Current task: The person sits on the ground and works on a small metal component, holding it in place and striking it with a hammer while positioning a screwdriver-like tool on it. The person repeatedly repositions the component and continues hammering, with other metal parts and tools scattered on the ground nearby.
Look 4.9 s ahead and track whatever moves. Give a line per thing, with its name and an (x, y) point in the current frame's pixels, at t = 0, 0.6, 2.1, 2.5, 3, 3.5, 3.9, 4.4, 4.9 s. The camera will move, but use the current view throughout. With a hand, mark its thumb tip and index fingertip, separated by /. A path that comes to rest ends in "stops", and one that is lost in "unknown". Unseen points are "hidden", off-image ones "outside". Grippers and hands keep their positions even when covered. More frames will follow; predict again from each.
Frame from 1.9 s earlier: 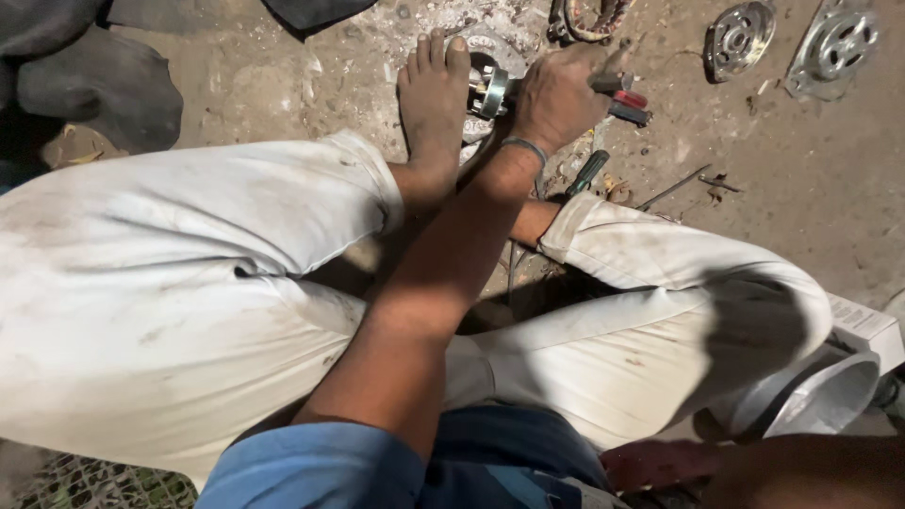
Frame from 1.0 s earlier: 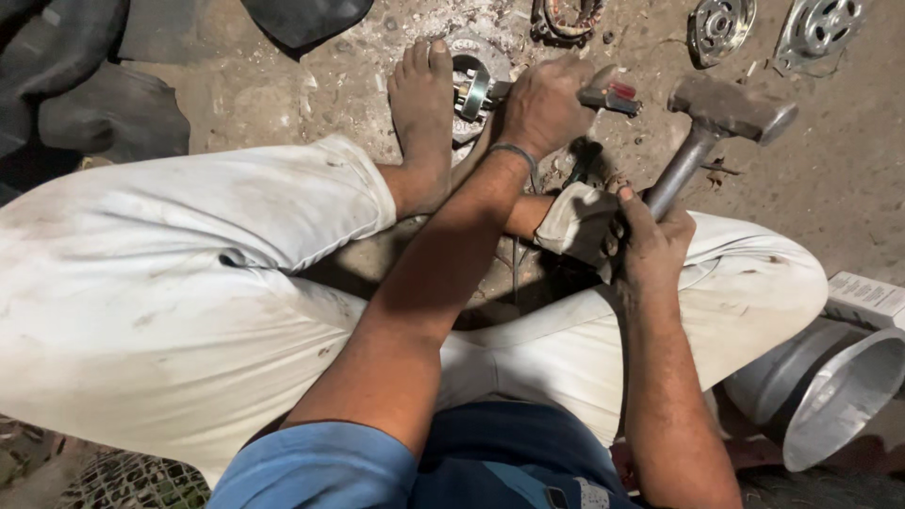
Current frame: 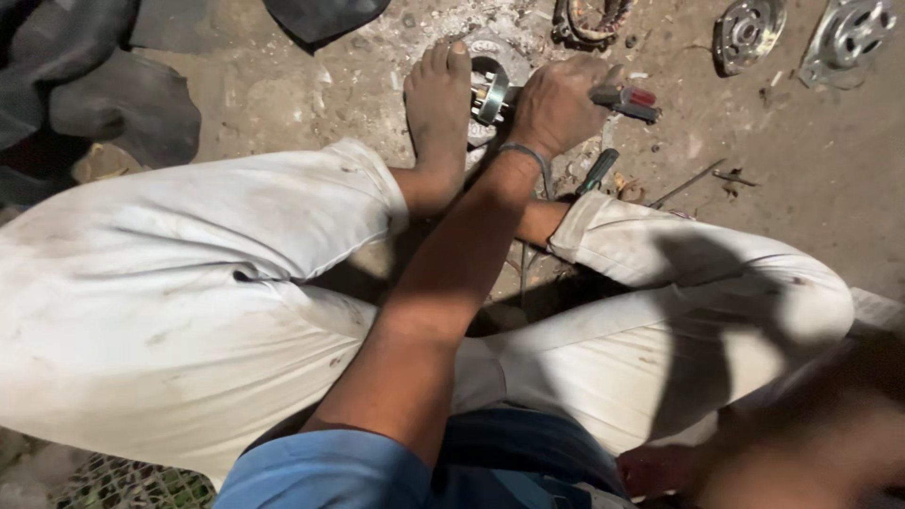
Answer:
steel-handled hammer: (716, 165) (704, 164) (734, 199) (730, 194) (736, 190) (724, 180) (710, 177) (706, 176) (698, 169)
flat steel chisel: (566, 95) (555, 61) (454, 98) (452, 103) (522, 83) (565, 109) (563, 102) (565, 91) (561, 95)
small cylindrical motor rotor: (491, 98) (491, 98) (507, 114) (503, 111) (485, 101) stops
left hand: (602, 88)/(604, 76) (586, 77)/(587, 44) (489, 105)/(489, 81) (491, 108)/(495, 74) (564, 95)/(561, 86) (599, 112)/(614, 104) (610, 95)/(609, 97) (597, 90)/(598, 86) (596, 82)/(592, 82)
right hand: (828, 237)/(812, 246) (635, 204)/(634, 218) (646, 243)/(645, 257) (651, 233)/(650, 250) (659, 223)/(656, 241) (660, 211)/(660, 225) (647, 212)/(646, 220) (641, 212)/(643, 224) outside

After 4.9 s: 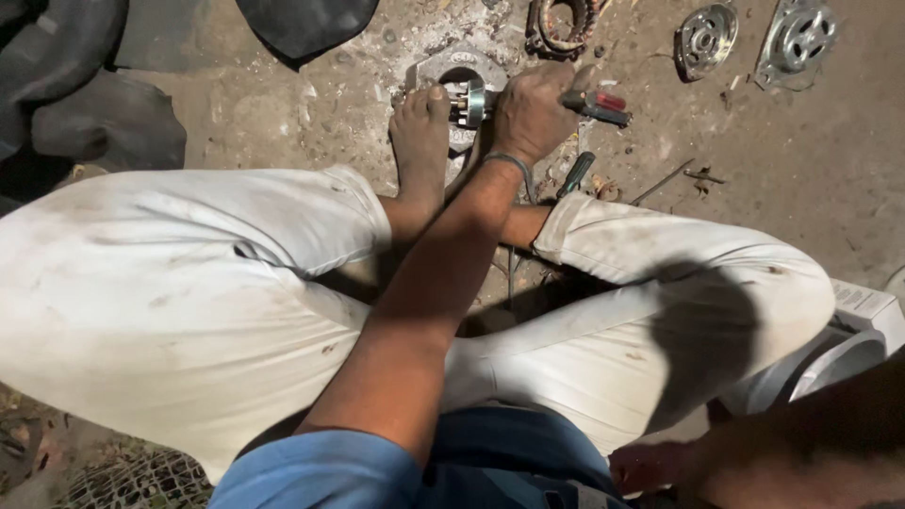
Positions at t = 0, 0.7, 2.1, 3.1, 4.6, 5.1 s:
steel-handled hammer: (668, 162) (656, 152) (667, 157) (692, 184) hidden (657, 191)
flat steel chisel: (537, 100) (530, 109) (526, 108) (523, 116) (527, 100) (522, 115)
left hand: (569, 88)/(566, 87) (571, 103)/(570, 100) (562, 110)/(569, 95) (563, 113)/(564, 100) (569, 89)/(562, 81) (567, 112)/(565, 112)
right hand: (894, 272)/(894, 295) (592, 199)/(598, 214) (593, 205)/(599, 218) (615, 235)/(622, 243) (855, 266)/(847, 285) (602, 221)/(603, 236)

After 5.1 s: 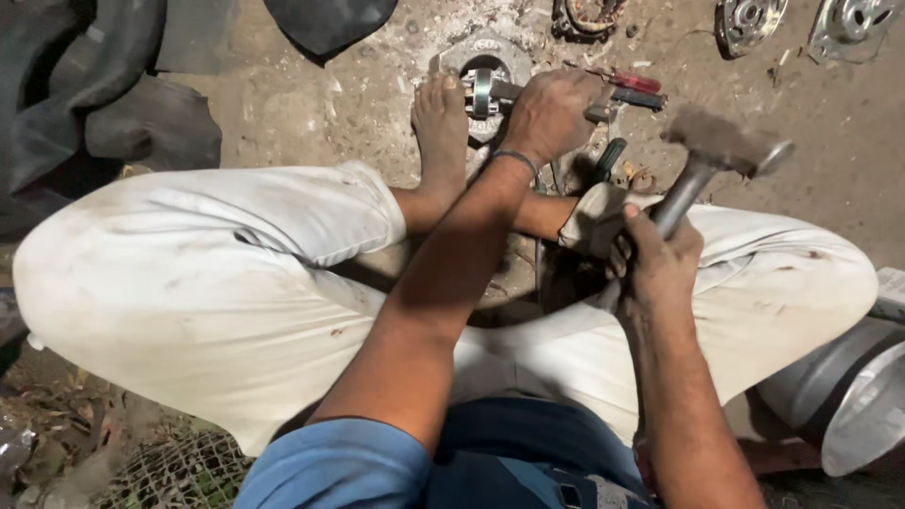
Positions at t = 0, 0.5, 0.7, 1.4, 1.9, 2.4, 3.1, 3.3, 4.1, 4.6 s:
steel-handled hammer: (693, 178) (689, 164) (685, 162) (654, 117) (702, 141) (693, 137) (659, 92) (694, 166) (646, 176) (649, 138)
flat steel chisel: (549, 102) (550, 92) (547, 88) (547, 83) (550, 81) (551, 66) (551, 67) (553, 66) (487, 81) (451, 88)
left hand: (596, 97)/(594, 97) (601, 76)/(593, 80) (594, 78)/(590, 74) (591, 75)/(596, 52) (590, 77)/(597, 63) (589, 59)/(593, 40) (590, 63)/(591, 45) (593, 60)/(592, 46) (487, 73)/(471, 68) (490, 87)/(491, 79)
right hand: (633, 211)/(634, 226) (628, 196)/(630, 207) (626, 193)/(628, 206) (619, 163)/(633, 174) (637, 183)/(641, 197) (635, 180)/(645, 193) (614, 139)/(625, 144) (635, 202)/(642, 213) (620, 204)/(615, 184) (590, 138)/(589, 163)

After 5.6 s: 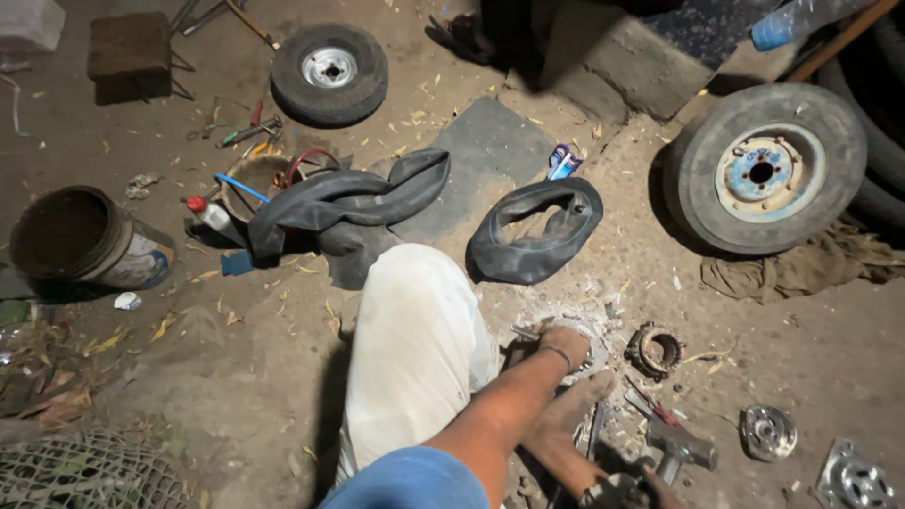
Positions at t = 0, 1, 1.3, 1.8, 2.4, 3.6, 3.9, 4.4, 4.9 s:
steel-handled hammer: (672, 462) (687, 463) outside outside (724, 507) (820, 494) (671, 435) outside (705, 504)
flat steel chisel: (549, 341) (623, 346) (647, 371) (620, 398) (614, 387) (613, 381) stops
left hand: (582, 349)/(581, 346) (680, 368)/(671, 353) (688, 394)/(678, 373) (653, 431)/(659, 421) (652, 404)/(649, 404) (642, 391)/(645, 386) (637, 391)/(644, 383) (649, 386)/(642, 383) (644, 392)/(639, 395)
right hand: (636, 443)/(627, 457) (659, 455)/(647, 464) (728, 497)/(711, 500) outside (687, 487)/(677, 504) (739, 463)/(746, 492) (629, 434)/(632, 451) outside (661, 489)/(659, 508)

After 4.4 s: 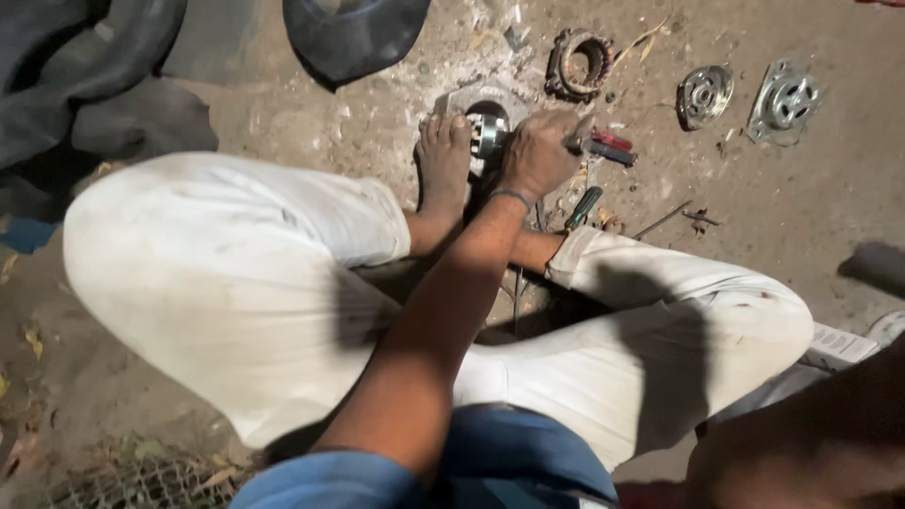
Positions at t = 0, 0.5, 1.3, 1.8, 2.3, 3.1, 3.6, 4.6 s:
steel-handled hammer: (877, 269) (665, 238) (639, 220) (661, 230) (684, 240) (664, 228) (821, 311) (775, 290)
left hand: (584, 131)/(576, 131) (582, 143)/(576, 149) (583, 128)/(579, 124) (579, 124)/(576, 120) (582, 146)/(587, 137) (582, 142)/(573, 143) (586, 142)/(571, 143) (564, 142)/(562, 139)
right hand: (881, 267)/(870, 280) (621, 243)/(622, 260) (597, 240)/(597, 243) (851, 235)/(831, 244) (640, 248)/(638, 262) (621, 239)/(622, 253) (838, 277)/(802, 279) (725, 236)/(698, 246)

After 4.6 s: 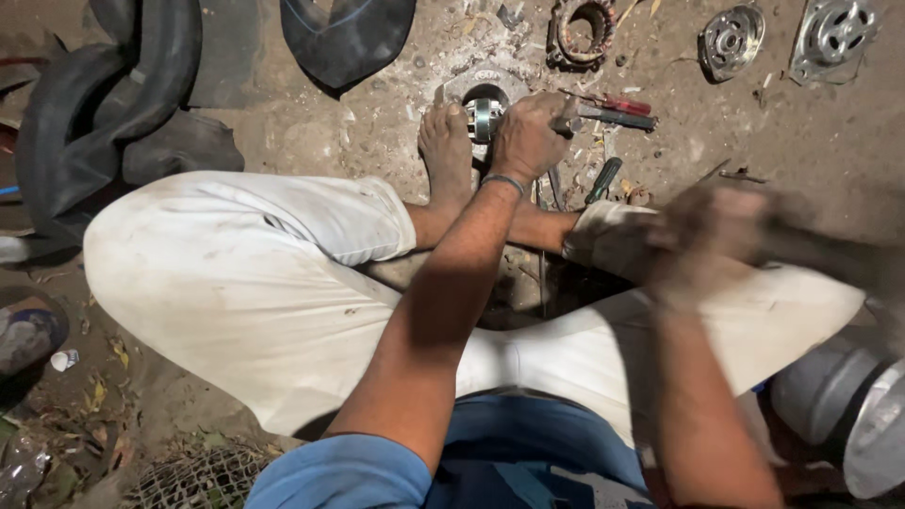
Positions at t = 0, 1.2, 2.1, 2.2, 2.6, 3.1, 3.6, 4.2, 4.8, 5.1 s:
steel-handled hammer: (799, 247) (636, 189) (664, 187) (660, 183) (646, 178) (651, 183) (639, 179) (653, 183) (639, 181) (641, 181)
flat steel chisel: (534, 124) (538, 112) (533, 112) (532, 89) (444, 133) (439, 142) (446, 142) (539, 120) (548, 132) (549, 123)
left hand: (566, 116)/(563, 113) (571, 114)/(582, 93) (573, 102)/(573, 90) (569, 83)/(569, 72) (479, 128)/(483, 90) (475, 144)/(476, 94) (477, 136)/(483, 91) (579, 129)/(579, 123) (578, 145)/(587, 124) (586, 134)/(588, 118)
right hand: (737, 193)/(709, 208) (593, 213)/(597, 225) (621, 210)/(628, 225) (617, 200)/(622, 217) (606, 198)/(612, 209) (611, 200)/(617, 211) (599, 201)/(606, 212) (617, 200)/(620, 212) (604, 201)/(608, 216) (607, 200)/(608, 209)

